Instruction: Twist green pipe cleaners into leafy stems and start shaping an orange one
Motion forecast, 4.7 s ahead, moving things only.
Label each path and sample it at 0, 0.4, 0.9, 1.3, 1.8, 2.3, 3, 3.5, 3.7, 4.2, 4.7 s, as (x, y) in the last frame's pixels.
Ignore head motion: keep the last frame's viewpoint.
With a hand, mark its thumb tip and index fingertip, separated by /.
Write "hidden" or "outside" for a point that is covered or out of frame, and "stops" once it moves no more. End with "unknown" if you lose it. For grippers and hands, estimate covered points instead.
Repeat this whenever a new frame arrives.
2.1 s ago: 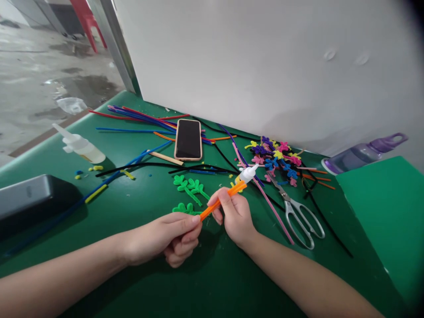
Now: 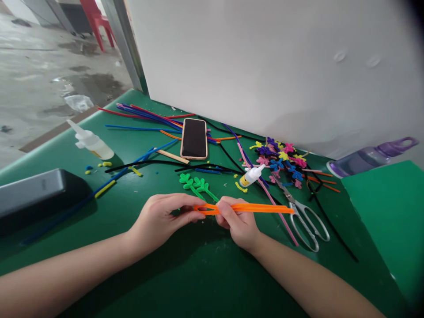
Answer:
orange pipe cleaner: (244, 208) (241, 206) (240, 201) (240, 203) (240, 204) (241, 203) (253, 202) (238, 204) (237, 204) (235, 201) (237, 200)
left hand: (201, 216)/(203, 208) (200, 211)/(201, 210) (200, 212)/(205, 204) (199, 209)/(204, 203) (199, 207)/(203, 203) (200, 206)/(203, 205) (199, 198)/(205, 192) (203, 207)/(202, 207) (203, 209)/(202, 210) (204, 213)/(203, 214) (205, 213)/(205, 216)
right hand: (219, 201)/(223, 225) (218, 200)/(223, 223) (221, 196)/(224, 216) (216, 197)/(217, 216) (216, 198)/(218, 218) (216, 198)/(217, 218) (229, 194)/(214, 194) (207, 210)/(206, 208) (206, 210)/(205, 209) (206, 214)/(207, 214) (205, 214)/(207, 214)

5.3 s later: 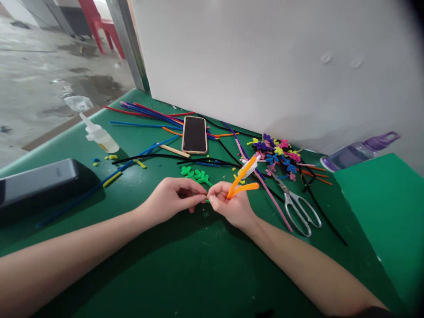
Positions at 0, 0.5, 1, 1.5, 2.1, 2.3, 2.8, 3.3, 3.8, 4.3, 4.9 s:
orange pipe cleaner: (235, 185) (238, 180) (236, 181) (236, 182) (236, 181) (237, 172) (206, 181) (185, 175) (182, 173) (188, 175) (210, 195)
left hand: (207, 199)/(205, 197) (205, 194)/(204, 192) (206, 196)/(204, 192) (201, 188)/(201, 193) (201, 193)/(204, 191) (200, 189)/(202, 182) (199, 194)/(206, 189) (182, 166)/(189, 172) (177, 162)/(185, 168) (179, 167)/(185, 169) (202, 207)/(206, 198)
right hand: (208, 199)/(208, 200) (210, 190)/(210, 191) (207, 192)/(210, 195) (208, 190)/(209, 192) (209, 189)/(210, 189) (218, 181)/(221, 181) (206, 195)/(196, 209) (207, 192)/(199, 195) (215, 187)/(206, 202) (224, 185)/(216, 199) (230, 183)/(221, 184)

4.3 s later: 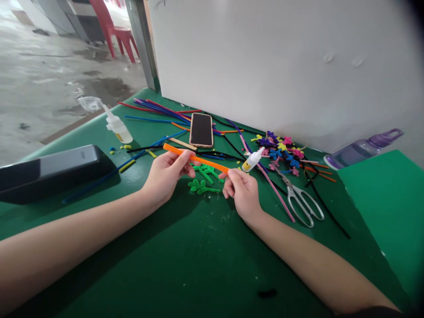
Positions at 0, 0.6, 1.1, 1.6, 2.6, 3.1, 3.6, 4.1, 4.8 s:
orange pipe cleaner: (197, 160) (218, 177) (221, 212) (222, 221) (215, 217) (214, 204) (211, 203) (208, 195) (220, 198)
left hand: (190, 152)/(194, 155) (211, 186)/(214, 180) (210, 181)/(215, 179) (213, 186)/(209, 191) (212, 179)/(205, 188) (211, 178)/(204, 186) (211, 178)/(201, 188) (210, 177)/(197, 186) (210, 174)/(207, 184)
right hand: (230, 169)/(223, 182) (237, 167)/(227, 169) (217, 183)/(215, 200) (208, 197)/(214, 215) (210, 200)/(208, 200) (212, 195)/(213, 193) (207, 186)/(217, 194) (204, 196)/(210, 197) (212, 186)/(195, 199)

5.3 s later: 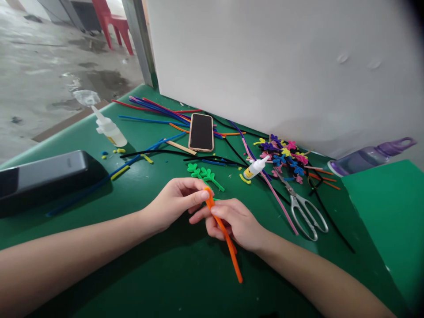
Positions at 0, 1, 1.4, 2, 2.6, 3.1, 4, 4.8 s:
orange pipe cleaner: (218, 220) (208, 227) (211, 232) (215, 234) (205, 221) (205, 211) (208, 193) (210, 189)
left hand: (209, 194)/(209, 199) (211, 191)/(202, 202) (215, 205)/(202, 217) (209, 202)/(199, 215) (212, 200)/(200, 210) (211, 193)/(209, 206) (212, 196)/(215, 195) (211, 189)/(212, 192)
right hand: (212, 207)/(191, 222) (208, 205)/(197, 217) (210, 222)/(218, 241) (209, 216)/(197, 238) (206, 216)/(213, 228) (211, 207)/(207, 215) (221, 202)/(211, 191) (222, 198)/(214, 189)

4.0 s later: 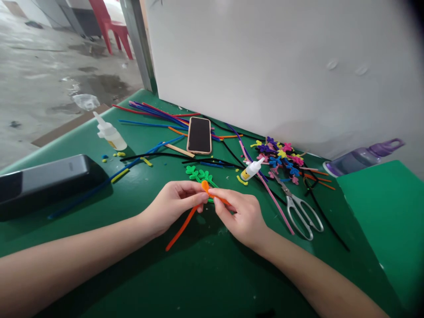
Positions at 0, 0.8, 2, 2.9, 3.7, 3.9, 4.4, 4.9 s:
orange pipe cleaner: (205, 194) (207, 190) (210, 191) (206, 204) (205, 198) (205, 199) (207, 207) (202, 204)
left hand: (209, 197)/(212, 196) (208, 190)/(210, 194) (205, 183)/(211, 193) (203, 183)/(207, 191) (208, 195)/(206, 201) (210, 197)/(202, 208) (213, 208)/(202, 217) (208, 198)/(200, 206)
right hand: (217, 203)/(208, 192) (219, 199)/(211, 191) (223, 190)/(217, 189) (218, 200)/(212, 200) (219, 196)/(216, 196) (219, 196)/(217, 197) (214, 203)/(213, 205) (216, 203)/(212, 201)

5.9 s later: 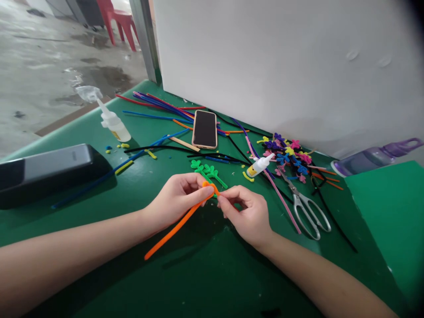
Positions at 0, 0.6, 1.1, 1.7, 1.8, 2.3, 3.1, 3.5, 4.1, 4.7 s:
orange pipe cleaner: (207, 196) (214, 206) (210, 208) (213, 205) (213, 203) (208, 201) (218, 204) (217, 204) (213, 207) (220, 202)
left hand: (216, 189)/(206, 198) (222, 207)/(212, 213) (221, 207)/(212, 214) (221, 203)/(216, 204) (219, 199)/(214, 201) (214, 190)/(206, 198) (218, 197)/(214, 205) (218, 194)/(209, 200) (217, 197)/(207, 201) (217, 186)/(215, 203)
right hand: (220, 200)/(219, 201) (226, 198)/(223, 198) (224, 204)/(222, 203) (225, 203)/(219, 200) (225, 203)/(218, 198) (220, 202)/(213, 200) (221, 202)/(208, 199) (214, 201)/(215, 211) (213, 203)/(215, 211) (219, 198)/(218, 205)

